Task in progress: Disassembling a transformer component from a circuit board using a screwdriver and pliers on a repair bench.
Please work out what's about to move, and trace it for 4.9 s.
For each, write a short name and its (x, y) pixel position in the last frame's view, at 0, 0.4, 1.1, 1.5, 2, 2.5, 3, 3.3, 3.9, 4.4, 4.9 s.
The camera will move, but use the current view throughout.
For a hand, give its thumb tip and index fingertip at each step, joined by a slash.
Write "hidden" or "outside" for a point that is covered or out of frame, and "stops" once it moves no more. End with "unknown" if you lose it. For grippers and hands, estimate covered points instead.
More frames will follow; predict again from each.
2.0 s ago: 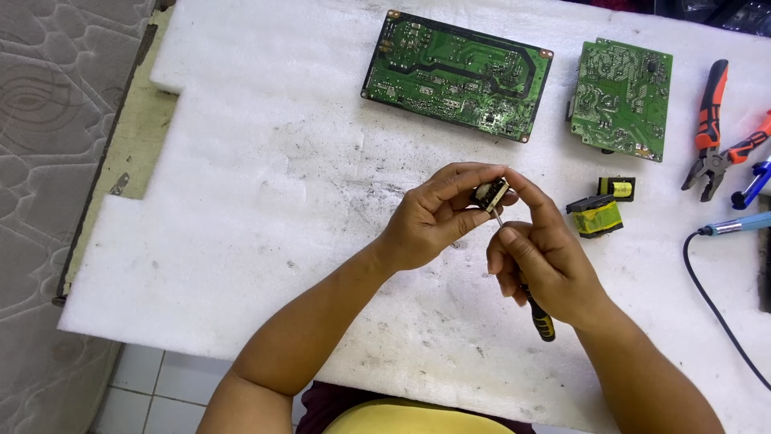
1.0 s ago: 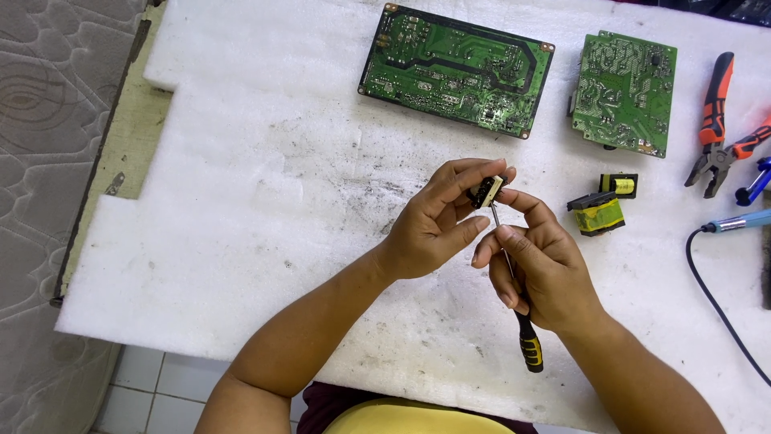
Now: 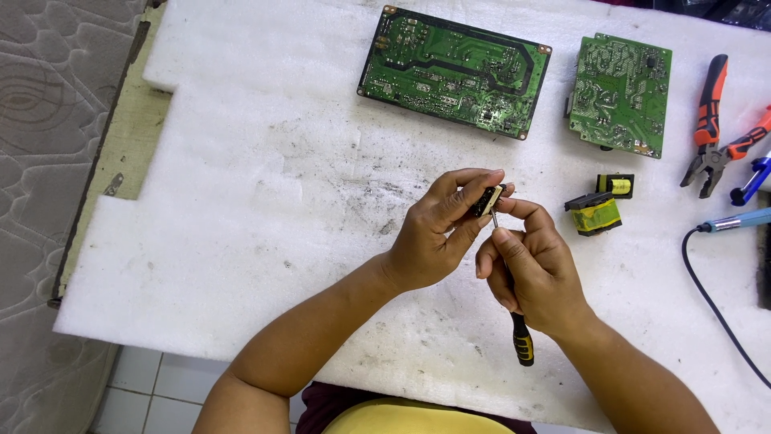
small black transformer with cream winding: (487, 201) (485, 199) (482, 190) (486, 173) (487, 183) (486, 183) (490, 188) (493, 193) (466, 188) (472, 197) (477, 199)
screwdriver with black and yellow handle: (511, 287) (510, 283) (511, 271) (527, 229) (530, 226) (530, 229) (535, 226) (545, 222) (540, 230) (548, 233) (550, 237)
short strip of cream tape: (493, 200) (490, 199) (488, 191) (492, 176) (496, 184) (496, 184) (500, 189) (504, 190) (477, 183) (489, 199) (506, 193)
left hand: (488, 216)/(500, 173) (487, 213)/(496, 170) (483, 203)/(488, 157) (487, 194)/(487, 149) (485, 199)/(492, 156) (485, 201)/(487, 159) (488, 205)/(491, 164) (488, 210)/(494, 171) (473, 190)/(476, 173) (480, 208)/(478, 177) (481, 208)/(485, 186)
right hand: (502, 233)/(492, 206) (503, 231)/(492, 206) (499, 218)/(489, 197) (512, 205)/(505, 202) (510, 211)/(503, 188) (510, 208)/(500, 189) (519, 204)/(509, 185) (530, 197)/(520, 180) (515, 204)/(516, 174) (493, 206)/(494, 195) (523, 191)/(519, 194)

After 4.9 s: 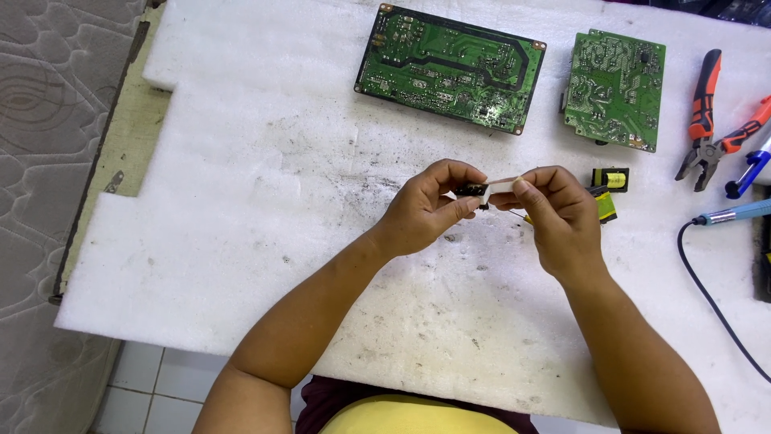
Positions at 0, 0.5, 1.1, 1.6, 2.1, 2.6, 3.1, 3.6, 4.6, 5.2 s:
small black transformer with cream winding: (472, 193) (466, 188) (471, 187) (465, 172) (457, 165) (464, 170) (469, 174) (469, 180) (477, 185) (461, 184)
screwdriver with black and yellow handle: (545, 229) (538, 227) (546, 227) (535, 223) (533, 221) (554, 211) (510, 249) (513, 248) (531, 241) (529, 235)
short strip of cream tape: (500, 186) (491, 196) (524, 183) (482, 201) (479, 220) stops
long strip of whitish tape: hidden hidden (475, 186) (470, 172) (464, 166) (472, 173) (479, 174) (481, 178) (491, 185) (474, 179)
left hand: (476, 201)/(480, 180) (478, 205)/(469, 175) (467, 194)/(483, 165) (460, 181)/(468, 152) (455, 174)/(461, 140) (461, 185)/(463, 144) (470, 196)/(467, 154) (476, 201)/(472, 160) (477, 206)/(475, 169) (474, 198)/(476, 160)
right hand: (517, 184)/(513, 187) (504, 198)/(507, 201) (525, 189)/(536, 193) (500, 193)/(491, 188) (502, 203)/(493, 182) (536, 190)/(537, 179) (492, 224)/(486, 179) (494, 223)/(486, 184) (515, 204)/(506, 174) (509, 202)/(497, 171)

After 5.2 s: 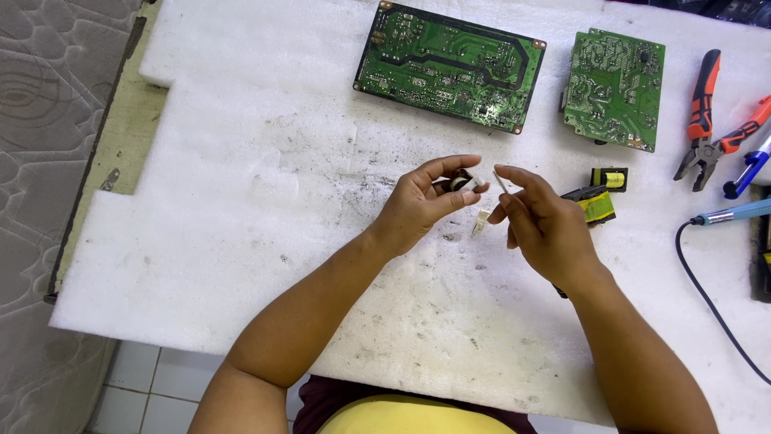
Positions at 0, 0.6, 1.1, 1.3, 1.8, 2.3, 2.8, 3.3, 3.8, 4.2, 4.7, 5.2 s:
small black transformer with cream winding: (463, 183) (472, 192) (478, 193) (478, 184) (474, 187) (456, 184) (468, 198) (473, 191) (472, 181) (461, 173) (455, 165) (474, 181)
long strip of whitish tape: (476, 178) (486, 198) (495, 198) (492, 188) (493, 195) (489, 198) (515, 190) (485, 197) (483, 195) (477, 187) stops
left hand: (476, 197)/(478, 159) (480, 207)/(477, 162) (476, 205)/(481, 181) (468, 190)/(463, 177) (470, 196)/(471, 173) (467, 192)/(471, 166) (466, 202)/(481, 177) (465, 194)/(466, 167) (469, 187)/(476, 167) (466, 194)/(465, 170) (443, 165)/(456, 145) (473, 193)/(475, 157)
right hand: (510, 202)/(499, 170) (494, 195)/(494, 196) (510, 202)/(512, 202) (502, 197)/(505, 198) (506, 202)/(508, 205) (511, 206)/(512, 211) (567, 174)/(555, 178) (493, 204)/(494, 200) (490, 205)/(491, 206) (493, 208)/(499, 213) (499, 210)/(505, 215) (484, 211)/(483, 198)

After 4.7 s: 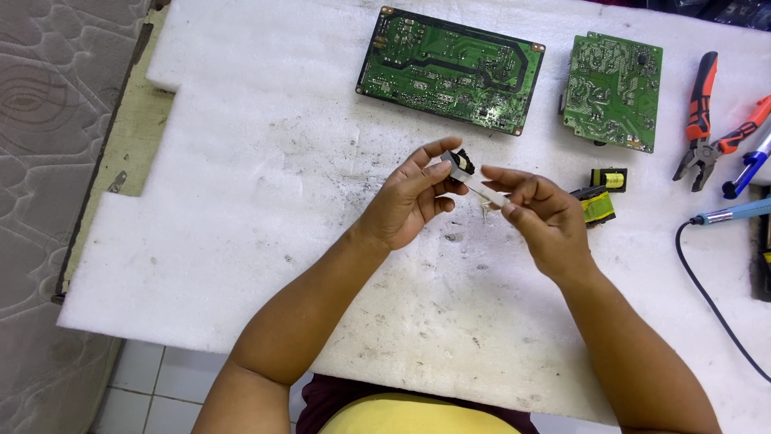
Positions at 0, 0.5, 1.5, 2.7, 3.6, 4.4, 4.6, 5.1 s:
small black transformer with cream winding: (458, 164) (476, 179) (458, 209) (455, 186) (463, 186) (460, 180) (451, 178) (442, 162)
long strip of whitish tape: (482, 189) (478, 189) (487, 223) (497, 215) (480, 201) (479, 209) (482, 209) (478, 194)
left hand: (446, 164)/(458, 145) (475, 191)/(477, 156) (458, 198)/(471, 193) (445, 166)/(464, 162) (476, 200)/(472, 161) (450, 173)/(470, 157) (438, 164)/(467, 154) (425, 154)/(451, 145)
right hand: (501, 208)/(507, 213) (486, 209)/(485, 197) (497, 234)/(476, 215) (518, 204)/(491, 218) (484, 208)/(480, 204) (488, 214)/(485, 214) (493, 217)/(490, 220) (495, 206)/(485, 205)

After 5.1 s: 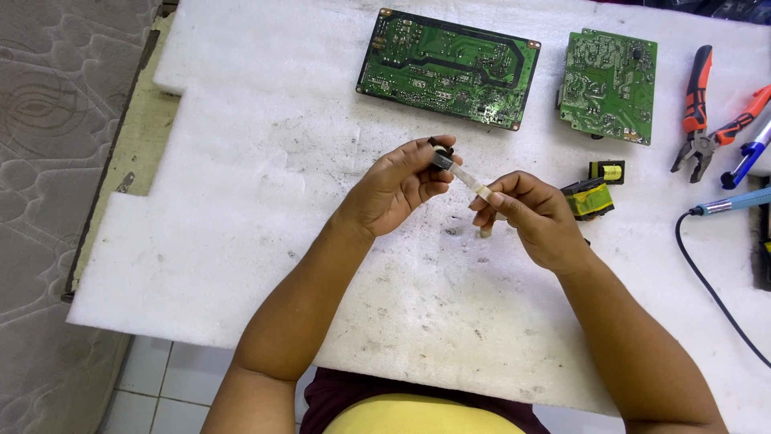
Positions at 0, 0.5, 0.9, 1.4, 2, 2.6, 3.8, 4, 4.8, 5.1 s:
small black transformer with cream winding: (441, 156) (440, 148) (478, 192) (469, 177) (465, 174) (463, 173) (419, 139) (419, 139) (443, 156) (462, 171)
long strip of whitish tape: (477, 187) (460, 181) (485, 201) (494, 212) (480, 197) (485, 197) (510, 164) (496, 175) (498, 182) (486, 190)
left hand: (424, 148)/(450, 139) (453, 169)/(444, 146) (483, 208)/(485, 176) (468, 189)/(476, 173) (461, 174)/(456, 160) (470, 187)/(458, 161) (412, 135)/(413, 135) (411, 135)/(412, 136) (435, 149)/(442, 152) (447, 165)/(473, 164)
right hand: (494, 198)/(484, 197) (481, 213)/(495, 160) (490, 205)/(483, 194) (492, 205)/(480, 195) (484, 204)/(469, 188) (481, 205)/(468, 181) (519, 179)/(522, 143) (502, 192)/(507, 153) (512, 171)/(514, 156) (483, 193)/(483, 190)

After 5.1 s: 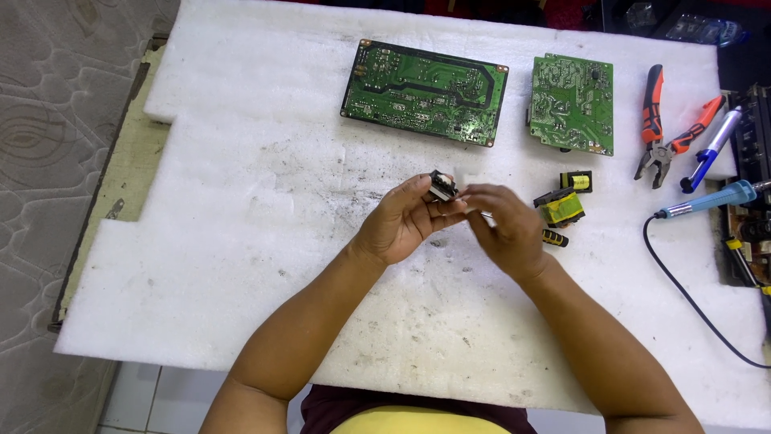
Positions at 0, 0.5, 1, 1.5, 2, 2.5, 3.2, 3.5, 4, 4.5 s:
small black transformer with cream winding: (442, 186) (437, 179) (444, 193) (429, 175) (444, 189) (432, 179) (440, 186) (430, 175) (433, 177) (436, 179)
long strip of whitish tape: (465, 203) (456, 213) (451, 220) (453, 214) (457, 221) (441, 215) (450, 207) (439, 210) (445, 211) (447, 212)
left hand: (428, 180)/(452, 178) (421, 174)/(442, 170) (430, 187)/(449, 184) (414, 171)/(436, 168) (428, 183)/(449, 181) (415, 174)/(439, 171) (425, 179)/(449, 179) (412, 171)/(437, 171) (414, 173)/(438, 172) (417, 175)/(443, 173)
right hand: (463, 206)/(462, 203) (456, 214)/(456, 210) (451, 221)/(448, 212) (460, 220)/(457, 209) (472, 205)/(466, 202) (436, 234)/(435, 211) (458, 213)/(447, 205) (452, 217)/(442, 211) (455, 217)/(451, 202) (457, 217)/(450, 209)

